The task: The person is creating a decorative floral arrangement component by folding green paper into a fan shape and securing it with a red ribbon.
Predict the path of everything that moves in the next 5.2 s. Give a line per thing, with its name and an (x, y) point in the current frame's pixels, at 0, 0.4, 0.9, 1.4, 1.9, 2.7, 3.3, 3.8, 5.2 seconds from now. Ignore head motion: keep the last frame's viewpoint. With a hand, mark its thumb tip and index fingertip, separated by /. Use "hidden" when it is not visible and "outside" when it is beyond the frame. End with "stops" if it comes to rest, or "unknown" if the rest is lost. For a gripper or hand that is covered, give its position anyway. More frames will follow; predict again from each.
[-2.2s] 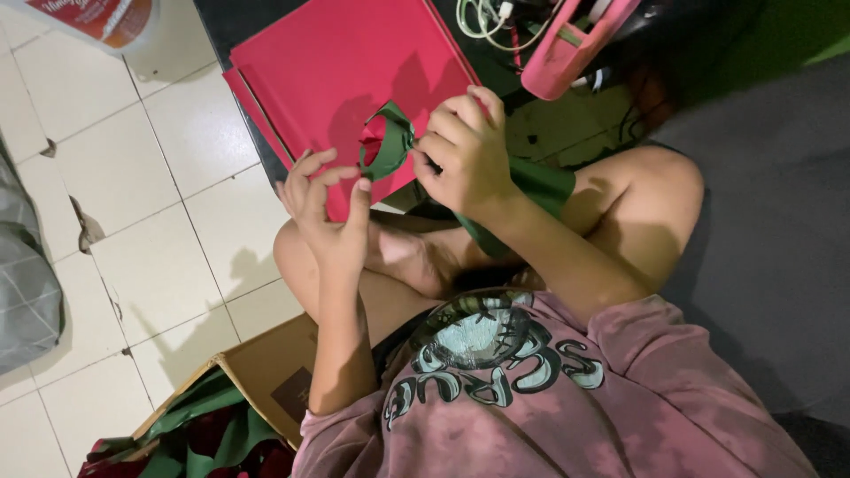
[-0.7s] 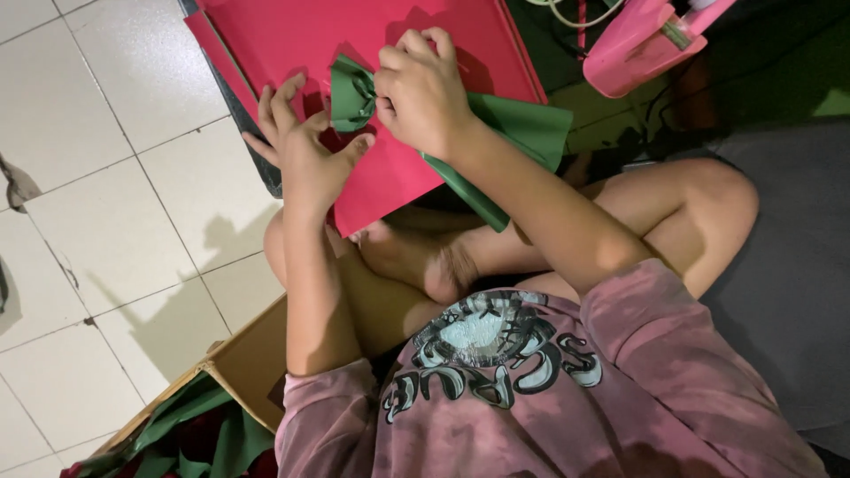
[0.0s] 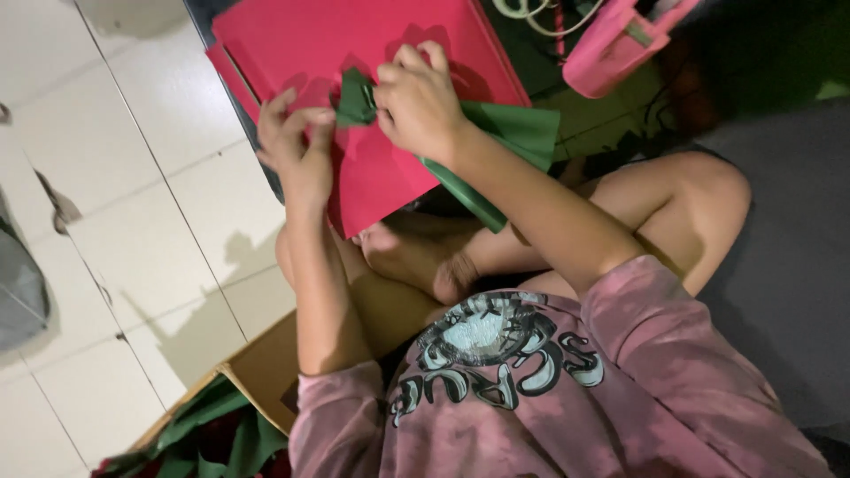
folded green and red paper: (458, 133) (531, 215) (625, 211) (654, 195) (734, 205) (745, 199) (717, 204) (720, 210) (541, 477)
left hand: (327, 119)/(328, 119) (383, 159)/(392, 157) (524, 251)/(512, 209) (519, 276)/(516, 277) (555, 111)/(550, 97) (556, 84)/(555, 102) (565, 86)/(542, 106) (519, 94)/(507, 108) (507, 399)/(479, 416)
right hand: (386, 105)/(386, 107) (510, 164)/(523, 166) (661, 163)/(683, 172) (734, 158)/(730, 165) (808, 160)/(799, 182) (788, 168)/(798, 163) (756, 164)/(764, 169) (738, 174)/(754, 176) outside/(556, 464)

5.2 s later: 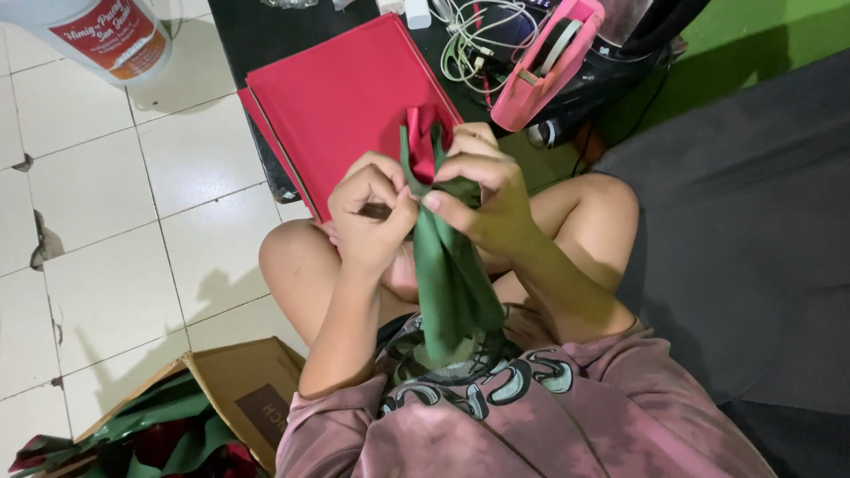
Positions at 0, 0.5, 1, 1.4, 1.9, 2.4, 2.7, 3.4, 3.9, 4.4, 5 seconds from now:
folded green and red paper: (438, 239) (442, 243) (432, 215) (428, 198) (426, 202) (418, 212) (419, 210) (420, 195) (408, 174) (429, 179) (423, 196)
left hand: (418, 192)/(401, 217) (421, 206)/(422, 175) (419, 170)/(361, 129) (421, 171)/(412, 172) (427, 179)/(423, 165) (407, 188)/(396, 154) (409, 184)/(404, 161) (415, 163)/(404, 159) (415, 162)/(411, 169) (418, 164)/(419, 150) (413, 169)/(416, 162)
right hand: (423, 194)/(441, 199) (423, 200)/(448, 211) (427, 179)/(440, 187) (426, 173)/(431, 178) (426, 174)/(441, 182) (438, 182)/(431, 158) (438, 175)/(449, 184) (418, 177)/(427, 178) (415, 163)/(424, 157) (421, 201)/(420, 148) (430, 184)/(418, 167)

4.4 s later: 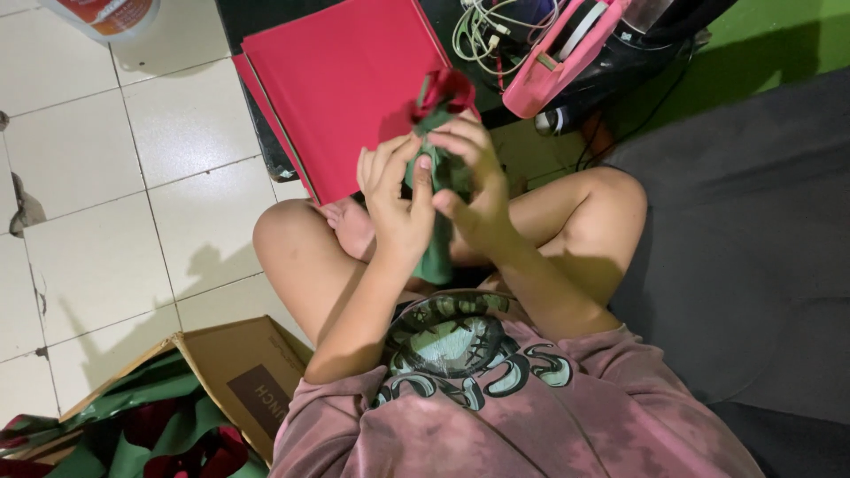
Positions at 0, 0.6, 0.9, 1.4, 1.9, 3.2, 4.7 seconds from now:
folded green and red paper: (436, 173) (428, 190) (444, 196) (452, 200) (433, 209) (366, 201) (417, 206)
left hand: (425, 157)/(426, 142) (418, 161)/(421, 155) (428, 170)/(440, 171) (450, 170)/(447, 177) (424, 172)/(422, 173) (329, 161)/(325, 152) (391, 171)/(390, 159)
right hand: (428, 196)/(428, 140) (437, 179)/(425, 160) (444, 165)/(460, 164) (447, 167)/(462, 152) (441, 178)/(445, 171) (503, 151)/(538, 159) (535, 160)/(532, 169)

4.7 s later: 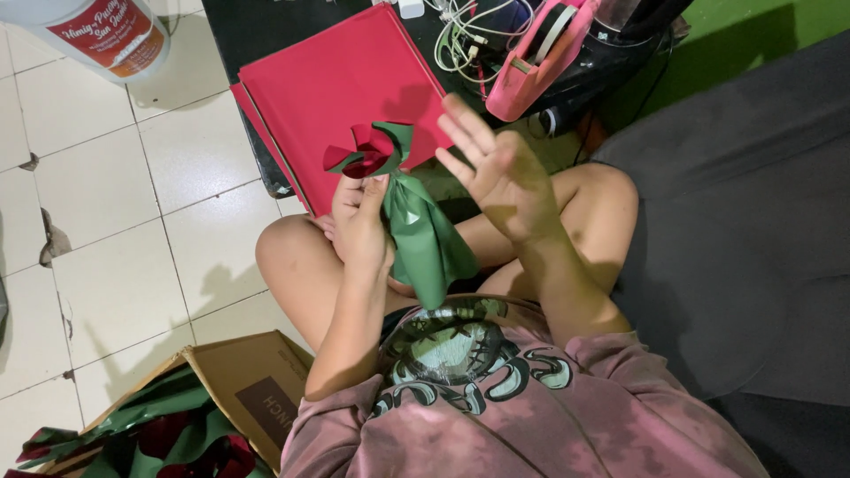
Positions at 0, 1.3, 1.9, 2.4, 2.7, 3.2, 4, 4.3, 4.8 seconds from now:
folded green and red paper: (405, 210) (377, 218) (392, 213) (391, 211) (390, 213) (390, 219) (430, 225) (437, 238) (441, 241)
left hand: (378, 177)/(377, 166) (341, 185)/(336, 179) (357, 183)/(351, 171) (358, 178)/(353, 169) (355, 180)/(350, 169) (356, 187)/(350, 173) (414, 203)/(413, 197) (429, 201)/(428, 194) (430, 195)/(389, 187)
right hand: (508, 159)/(507, 168) (515, 168)/(557, 173) (548, 167)/(594, 175) (510, 148)/(543, 152) (520, 139)/(541, 153) (516, 139)/(537, 155) (422, 203)/(427, 197) (436, 200)/(449, 209) (438, 202)/(450, 212)

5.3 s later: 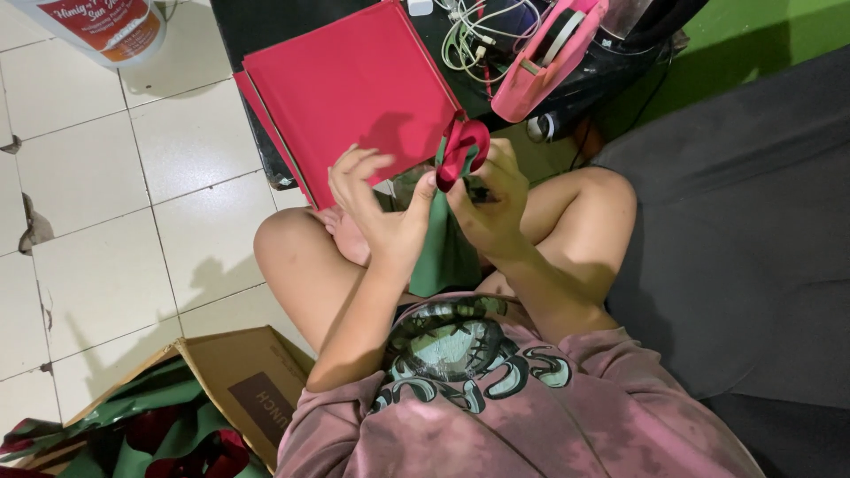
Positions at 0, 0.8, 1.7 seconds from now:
folded green and red paper: (444, 210) (436, 192) (430, 213)
left hand: (437, 170)/(394, 161) (429, 175)/(422, 163) (428, 182)/(422, 184)
right hand: (445, 174)/(457, 186) (441, 174)/(443, 176) (431, 185)/(439, 181)

